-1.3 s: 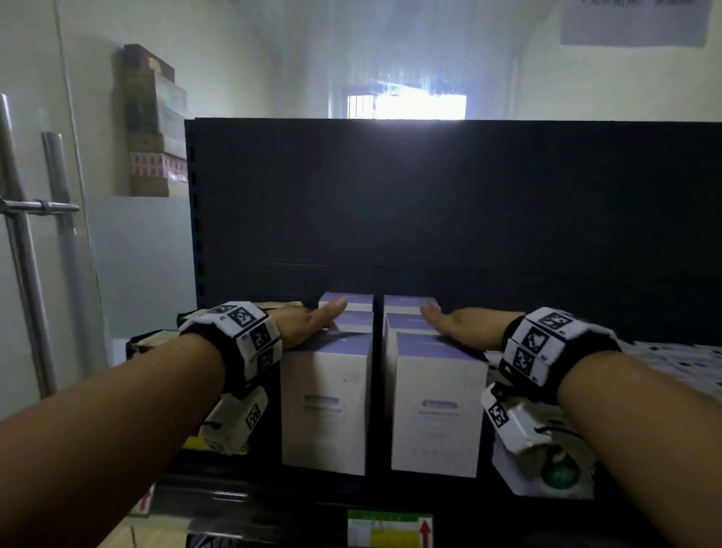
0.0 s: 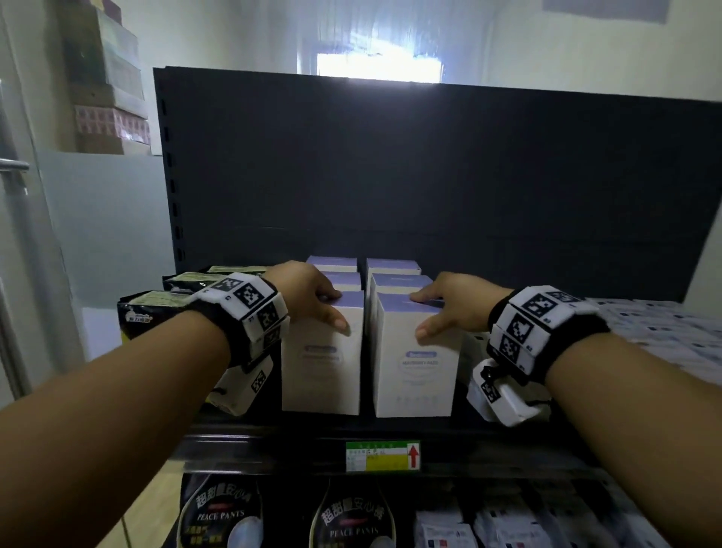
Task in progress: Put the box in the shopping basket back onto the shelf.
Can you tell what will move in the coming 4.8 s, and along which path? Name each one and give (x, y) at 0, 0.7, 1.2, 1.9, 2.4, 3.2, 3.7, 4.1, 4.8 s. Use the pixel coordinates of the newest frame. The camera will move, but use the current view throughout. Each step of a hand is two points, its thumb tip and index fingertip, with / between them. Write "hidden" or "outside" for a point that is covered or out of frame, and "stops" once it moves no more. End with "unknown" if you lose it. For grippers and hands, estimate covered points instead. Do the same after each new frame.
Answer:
white box with purple top: (416, 356) (397, 351) stops
white pack with green logo: (496, 390) (496, 390) (506, 388) (516, 387) (523, 389) (539, 389) stops
white pack with green logo: hidden (620, 396) (617, 395) (625, 394) (608, 392) (604, 389) stops
left hand: (350, 326)/(340, 293) (425, 285)/(407, 263) (524, 382)/(506, 359) (514, 376)/(504, 360) (514, 375)/(502, 360) (705, 377)/(661, 339) (710, 406)/(658, 350) (698, 393)/(655, 357) outside/(654, 356)
right hand: (413, 333)/(411, 293) (569, 345)/(557, 324) (609, 383)/(580, 356) (610, 390)/(581, 342) (605, 401)/(575, 337) outside outside/(702, 340) outside/(705, 343) outside

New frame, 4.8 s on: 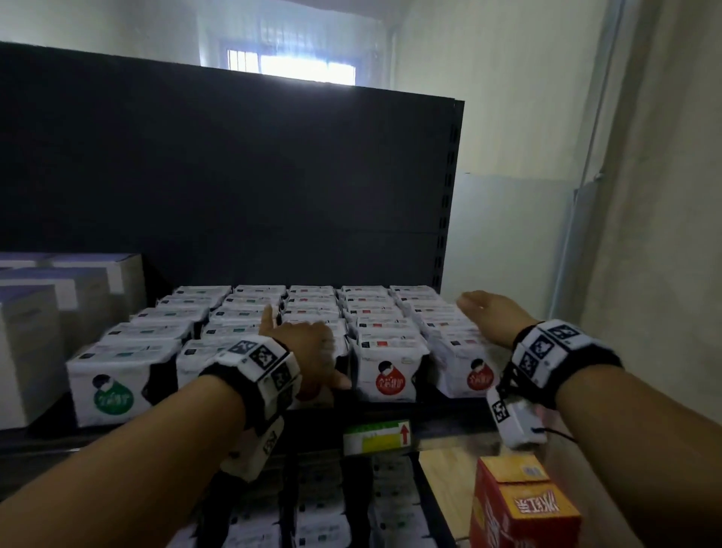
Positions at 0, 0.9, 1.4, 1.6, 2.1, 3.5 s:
white pack with red logo: (472, 366) (460, 371) (461, 367) (464, 368) (457, 369) (418, 381)
left hand: (359, 379)/(327, 339) (400, 364)/(388, 327) (395, 363)/(387, 325) (397, 366)/(388, 325) (395, 365)/(386, 326) (101, 335)/(114, 328)
right hand: (460, 302)/(467, 300) (444, 320)/(450, 312) (464, 282)/(462, 318) (461, 290)/(449, 330) (452, 298)/(449, 323) (233, 339)/(231, 350)

